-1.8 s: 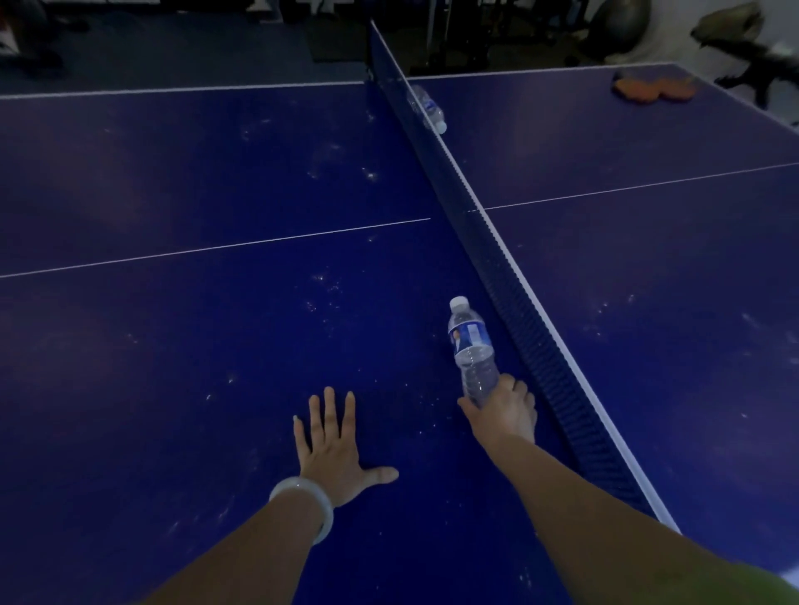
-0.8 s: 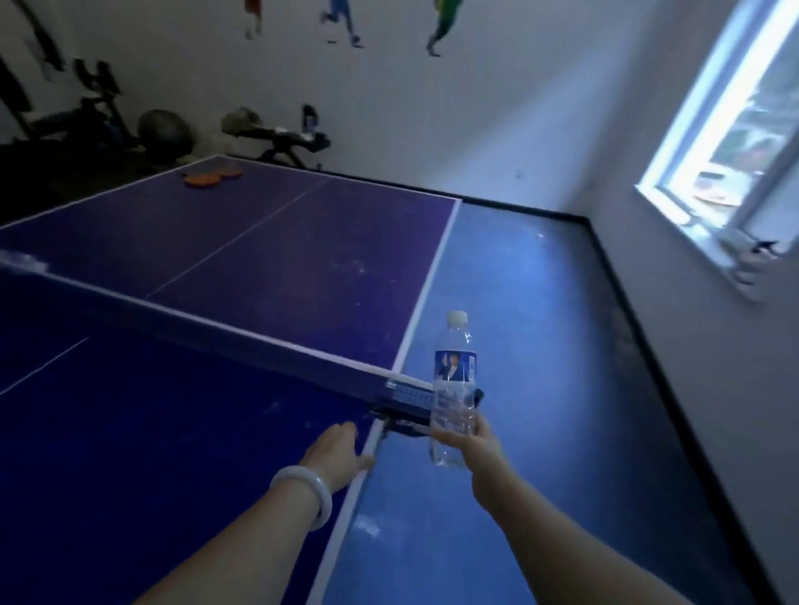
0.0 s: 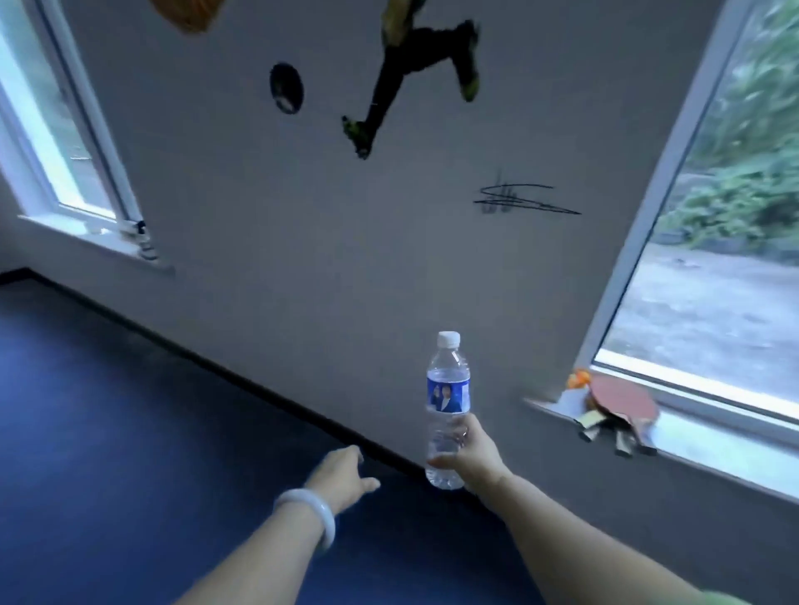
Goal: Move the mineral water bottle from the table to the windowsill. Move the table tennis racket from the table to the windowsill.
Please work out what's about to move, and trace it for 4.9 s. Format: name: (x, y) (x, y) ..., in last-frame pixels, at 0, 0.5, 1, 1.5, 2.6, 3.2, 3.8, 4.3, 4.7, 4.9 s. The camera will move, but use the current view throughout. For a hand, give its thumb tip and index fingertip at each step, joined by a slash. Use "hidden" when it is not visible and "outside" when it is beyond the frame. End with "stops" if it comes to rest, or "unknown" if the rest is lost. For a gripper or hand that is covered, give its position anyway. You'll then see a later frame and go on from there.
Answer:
clear water bottle with blue label: (447, 409) (676, 413) (738, 409) (710, 390) (704, 390) hidden hidden hidden hidden hidden
left hand: (377, 480)/(360, 465) (579, 437)/(564, 422) (642, 427)/(629, 416) (649, 420)/(632, 413) (645, 406)/(629, 401) (423, 357)/(404, 351) (175, 381)/(135, 393) (26, 364)/outside outside outside
right hand: (431, 466)/(447, 432) (644, 447)/(667, 428) (705, 429)/(732, 421) (696, 414)/(706, 403) (702, 424)/(695, 420) (468, 353)/(462, 348) (237, 338)/(241, 337) (64, 321)/(55, 319) outside outside

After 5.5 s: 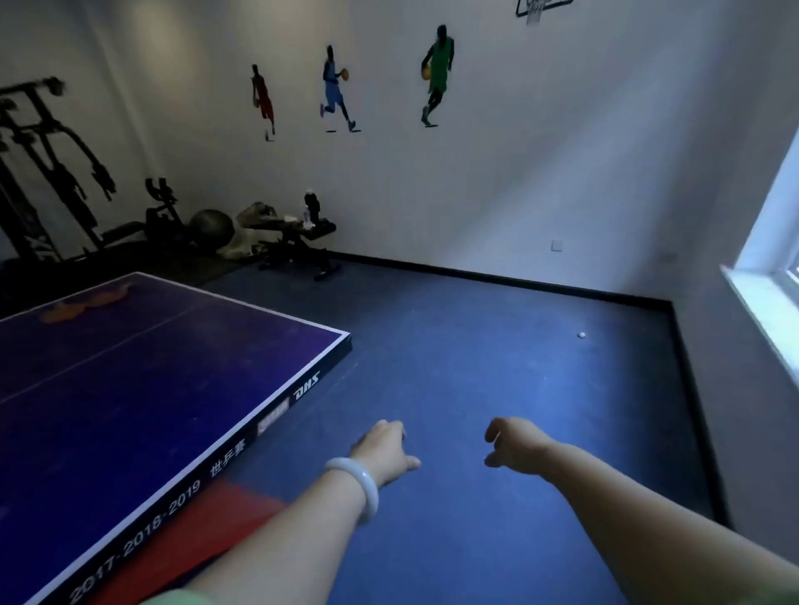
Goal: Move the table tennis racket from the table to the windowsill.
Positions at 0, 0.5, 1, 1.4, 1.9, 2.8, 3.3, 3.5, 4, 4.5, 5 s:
left hand: (418, 459)/(401, 440) (440, 317)/(429, 313) (412, 269)/(402, 270) (352, 259)/(342, 261) (295, 245)/(286, 248) (190, 238)/(181, 241) (146, 244)/(136, 249) (132, 250)/(125, 255) (97, 267)/(91, 273) (90, 282)/(90, 288) (101, 285)/(109, 290)
right hand: (486, 461)/(490, 438) (483, 314)/(486, 308) (436, 271)/(433, 269) (367, 258)/(363, 257) (311, 241)/(310, 243) (203, 234)/(200, 234) (153, 241)/(149, 243) (133, 247)/(128, 247) (87, 266)/(80, 268) (70, 287)/(58, 294) (70, 302)/(58, 308)

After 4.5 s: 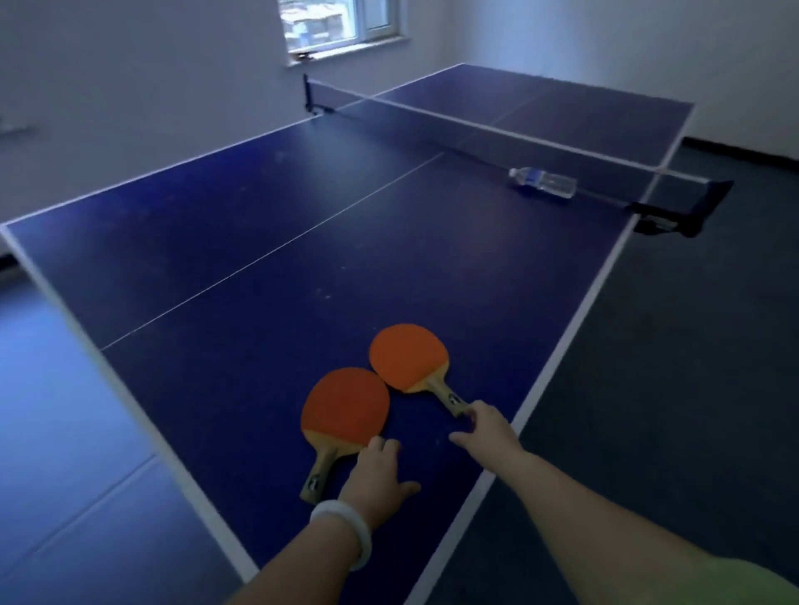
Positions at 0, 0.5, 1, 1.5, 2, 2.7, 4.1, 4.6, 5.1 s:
red table tennis racket: (345, 413) (345, 413) (339, 416) (339, 425) (269, 450) outside outside outside (19, 79)
orange table tennis racket: (411, 359) (406, 359) (417, 390) (412, 403) (327, 407) outside outside outside (46, 76)
left hand: (420, 477)/(403, 445) (393, 483)/(360, 456) (344, 472)/(302, 454) (339, 487)/(320, 479) (294, 496)/(282, 497) outside outside outside outside
right hand: (449, 431)/(464, 411) (431, 406)/(443, 386) (430, 446)/(428, 448) (418, 466)/(417, 463) (344, 466)/(354, 467) outside outside outside (28, 89)/(27, 88)

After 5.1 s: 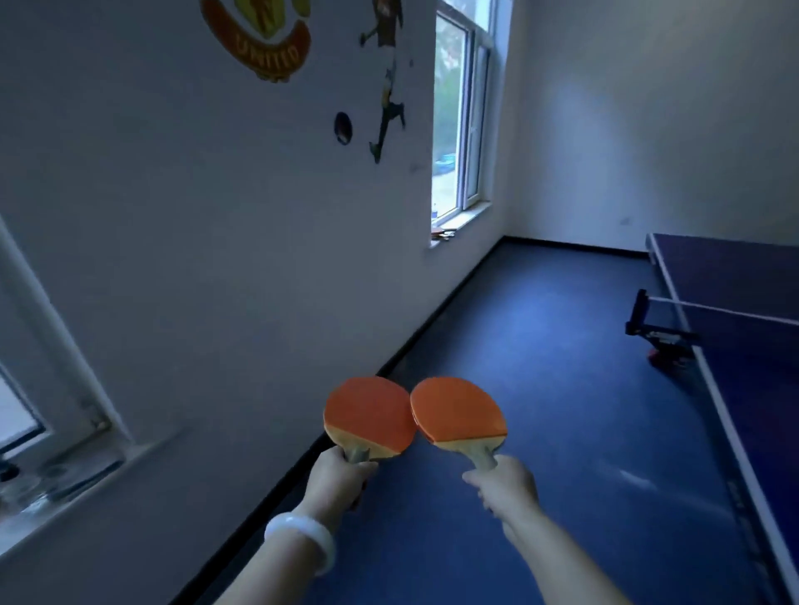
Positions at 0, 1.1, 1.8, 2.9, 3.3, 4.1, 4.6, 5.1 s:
red table tennis racket: (368, 419) (464, 254) (483, 225) (448, 218) (442, 225) stops
orange table tennis racket: (459, 415) (499, 239) (511, 208) (469, 203) (462, 206) (446, 215) (440, 220) (440, 221)
left hand: (370, 468)/(363, 467) (464, 266)/(460, 264) (486, 233)/(483, 230) (456, 221)/(454, 221) (450, 227)/(450, 227) stops
right hand: (471, 481)/(479, 482) (503, 269)/(506, 266) (514, 229)/(518, 227) (476, 216)/(479, 214) (470, 217)/(473, 216) (454, 224)/(455, 225) (447, 230)/(449, 230) (448, 232)/(449, 233)

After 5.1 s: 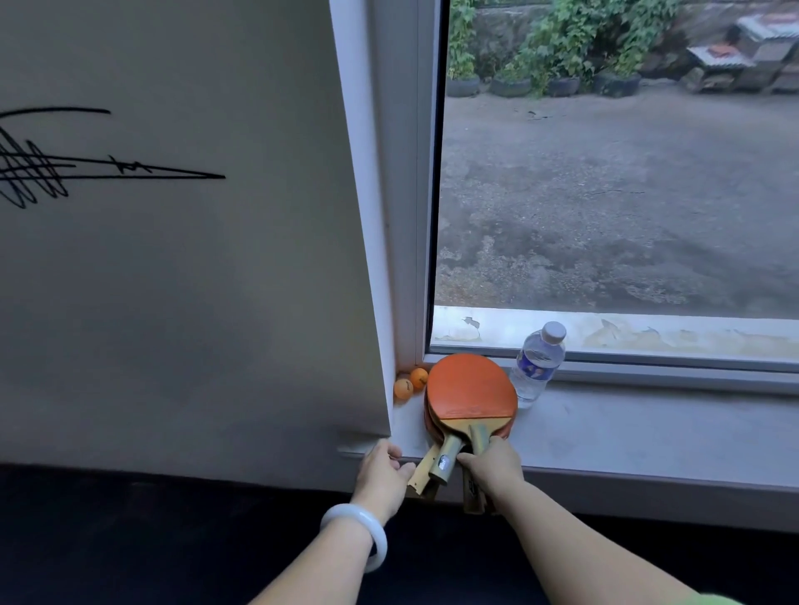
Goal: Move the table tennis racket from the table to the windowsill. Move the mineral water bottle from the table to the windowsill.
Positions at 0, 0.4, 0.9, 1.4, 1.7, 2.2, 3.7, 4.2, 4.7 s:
orange table tennis racket: (472, 394) (471, 395) (469, 395) (449, 394) stops
left hand: (410, 461)/(400, 456) (404, 470)/(396, 465) (387, 484)/(380, 479) (428, 498)/(420, 486) outside unknown
right hand: (460, 454)/(480, 454) (457, 447)/(480, 452) (462, 438)/(477, 444) (523, 533)/(540, 535) outside unknown

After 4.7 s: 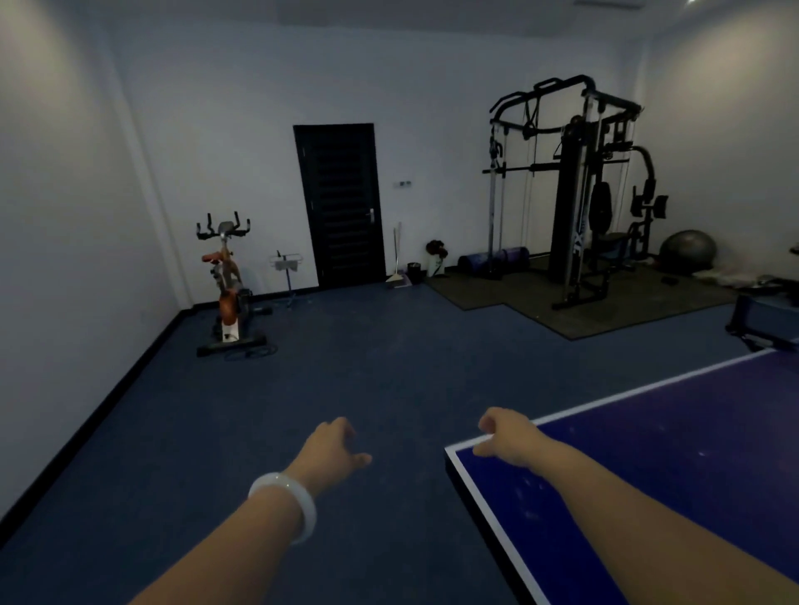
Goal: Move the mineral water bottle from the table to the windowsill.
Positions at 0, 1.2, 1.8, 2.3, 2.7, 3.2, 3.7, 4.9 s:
left hand: (369, 454)/(352, 436) (529, 301)/(532, 298) (601, 281)/(604, 277) (679, 276)/(683, 274) (730, 278)/(733, 273) outside outside outside
right hand: (473, 450)/(480, 428) (568, 324)/(578, 326) (627, 290)/(636, 292) (703, 284)/(709, 285) (768, 280)/(773, 281) outside outside outside

